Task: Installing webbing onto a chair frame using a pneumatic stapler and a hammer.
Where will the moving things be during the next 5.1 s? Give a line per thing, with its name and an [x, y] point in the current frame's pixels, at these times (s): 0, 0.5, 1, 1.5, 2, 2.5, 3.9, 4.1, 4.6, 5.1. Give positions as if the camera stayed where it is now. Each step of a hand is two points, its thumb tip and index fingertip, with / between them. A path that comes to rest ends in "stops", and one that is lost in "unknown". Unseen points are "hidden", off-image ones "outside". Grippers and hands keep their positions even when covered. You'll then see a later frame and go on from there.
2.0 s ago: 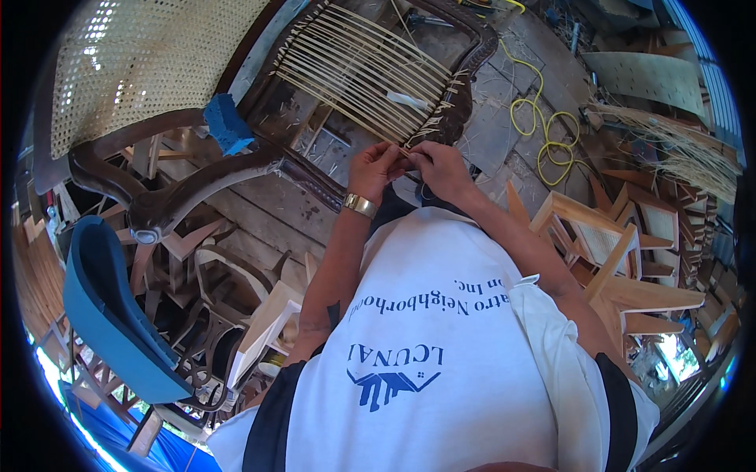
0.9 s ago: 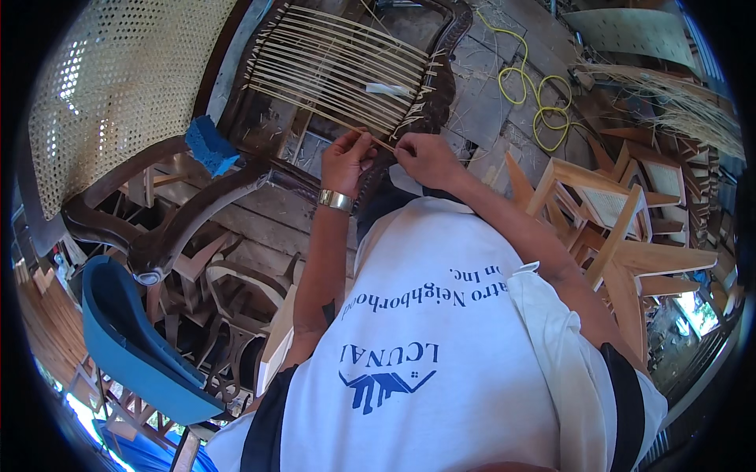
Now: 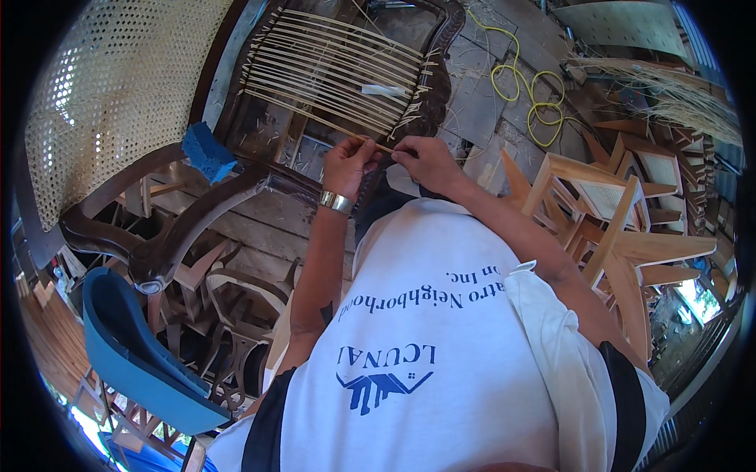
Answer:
left hand: [372, 141]/[371, 139] [374, 141]/[372, 139] [373, 141]/[373, 138] [369, 145]/[370, 143] [374, 140]/[375, 141] [378, 134]/[376, 140] [381, 134]/[380, 142] stops
right hand: [396, 157]/[396, 152] [391, 149]/[393, 146] [391, 143]/[394, 144] [381, 141]/[385, 143] [394, 155]/[397, 154] stops

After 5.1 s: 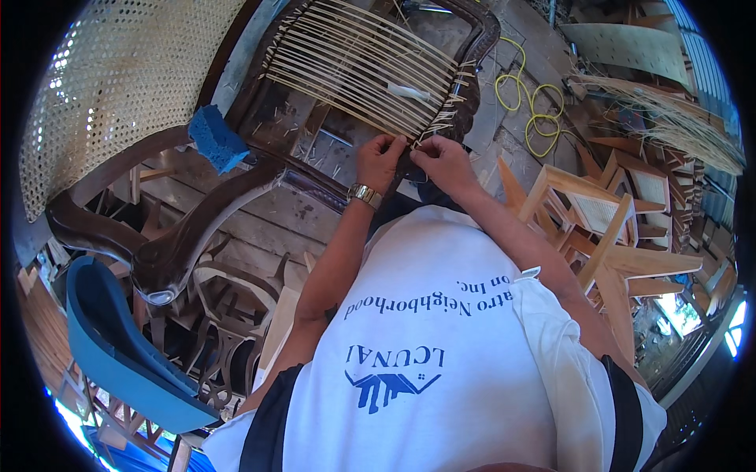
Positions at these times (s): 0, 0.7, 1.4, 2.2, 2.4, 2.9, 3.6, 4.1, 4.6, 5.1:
thin rattan cane strip: [333, 105] [332, 107] [332, 107] [334, 106] [333, 107] [334, 111] [328, 128] [329, 119] [341, 110] [352, 104]
orange pneumatic stapler: hidden hidden hidden hidden hidden outside outside outside [546, 39] [474, 136]
yellow air hose: [529, 106] [529, 106] [529, 106] [529, 106] [529, 106] [529, 106] [529, 106] [529, 106] [527, 118] [561, 233]
left hand: [403, 138]/[402, 145] [399, 139]/[398, 144] [401, 139]/[398, 145] [402, 138]/[397, 145] [405, 140]/[402, 146] [400, 141]/[397, 144] [391, 154]/[388, 162] [395, 146]/[395, 149] [403, 141]/[401, 144] [409, 135]/[407, 141]
right hand: [414, 153]/[419, 150] [415, 150]/[416, 151] [412, 150]/[414, 153] [413, 150]/[415, 155] [417, 152]/[422, 154] [420, 168]/[428, 154] outside outside [539, 57]/[533, 46] [480, 162]/[469, 148]

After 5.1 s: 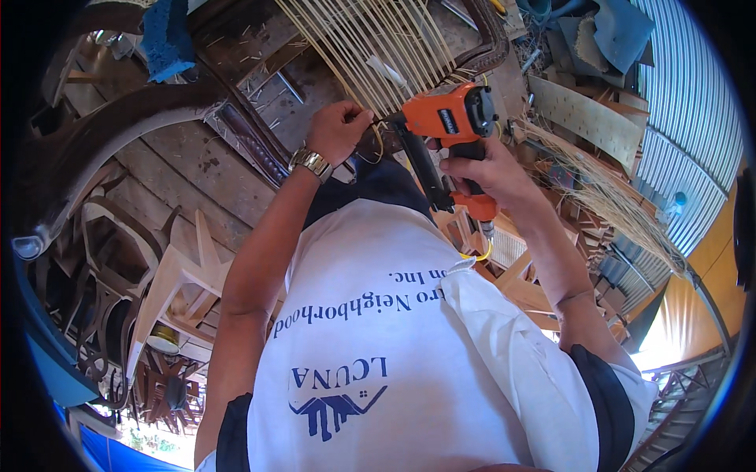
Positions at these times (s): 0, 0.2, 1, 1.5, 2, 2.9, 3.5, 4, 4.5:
orange pneumatic stapler: [449, 139] [436, 140] [428, 146] [426, 143] [422, 141] [512, 157] [533, 66] outside hidden
yellow air hose: [475, 255] [465, 234] [467, 227] [455, 222] [453, 206] [449, 175] [500, 132] [526, 123] [518, 134]
left hand: [369, 114]/[362, 119] [371, 116]/[365, 118] [375, 119]/[367, 121] [377, 119]/[369, 121] [381, 119]/[372, 120] [375, 121]/[365, 123] [346, 122]/[339, 128] [337, 126]/[332, 132] [349, 121]/[343, 128]
right hand: [447, 166]/[437, 149] [435, 168]/[427, 154] [426, 181]/[422, 164] [422, 174]/[416, 155] [415, 175]/[414, 163] [502, 172]/[505, 164] [523, 90]/[538, 71] outside outside

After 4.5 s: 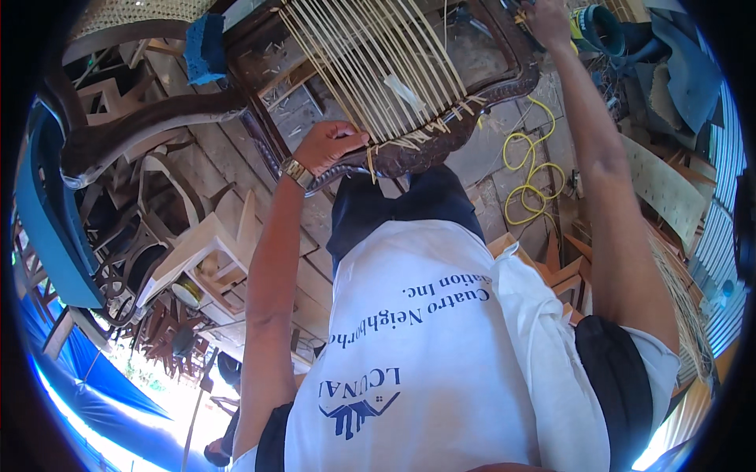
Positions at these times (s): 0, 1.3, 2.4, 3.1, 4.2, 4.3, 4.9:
metal-handled hammer: [476, 24] [542, 103] [540, 147] [502, 143] [458, 164] stops
slim metal punch: [313, 99] [309, 90] [334, 133] [343, 139] [346, 141] [343, 139] [350, 140]
left hand: [367, 139]/[363, 144] [324, 110]/[314, 113] [353, 136]/[354, 130] [354, 137]/[357, 133] [358, 139]/[361, 135] stops
right hand: [531, 7]/outside [534, 102]/[538, 93] [534, 165]/[540, 181] [507, 164]/[521, 176] [478, 183]/[492, 182] stops

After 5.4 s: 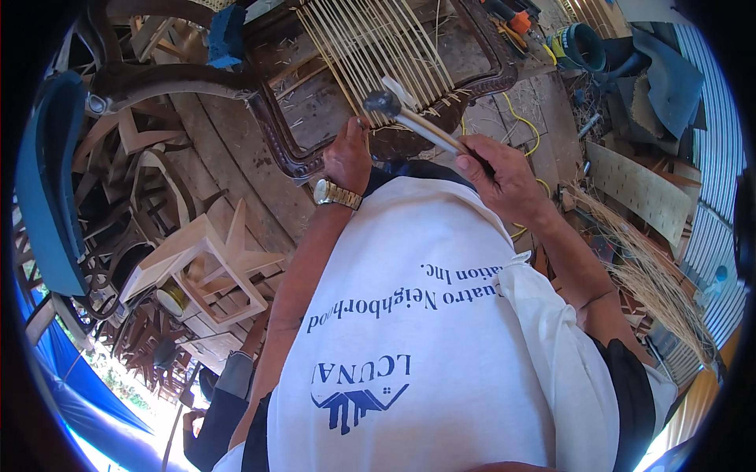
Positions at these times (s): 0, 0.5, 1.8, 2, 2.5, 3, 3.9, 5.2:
metal-handled hammer: [430, 131] [414, 139] [413, 143] [412, 141] [466, 125] [448, 131] [407, 142] [400, 157]
slim metal punch: [358, 120] hidden hidden hidden [310, 142] [341, 141] [341, 137] hidden
left hand: [364, 128]/[364, 124] [362, 129]/[360, 125] [362, 138]/[361, 130] [363, 136]/[363, 131] [331, 134]/[334, 130] [352, 139]/[355, 132] [353, 137]/[356, 129] [358, 140]/[361, 130]
right hand: [462, 161]/[461, 146] [450, 169]/[448, 143] [447, 170]/[445, 146] [448, 171]/[445, 146] [486, 160]/[487, 139] [473, 160]/[473, 145] [447, 167]/[440, 141] [440, 180]/[433, 152]

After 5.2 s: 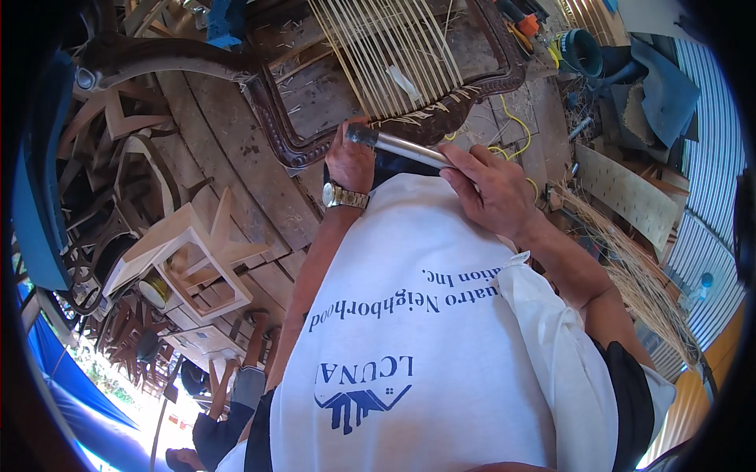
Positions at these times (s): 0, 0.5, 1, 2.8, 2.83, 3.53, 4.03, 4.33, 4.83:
metal-handled hammer: [410, 151] [406, 188] [420, 182] [457, 143] stops
right hand: [449, 177]/[445, 148] [454, 204]/[444, 174] [460, 202]/[451, 175] [485, 175]/[485, 152] stops

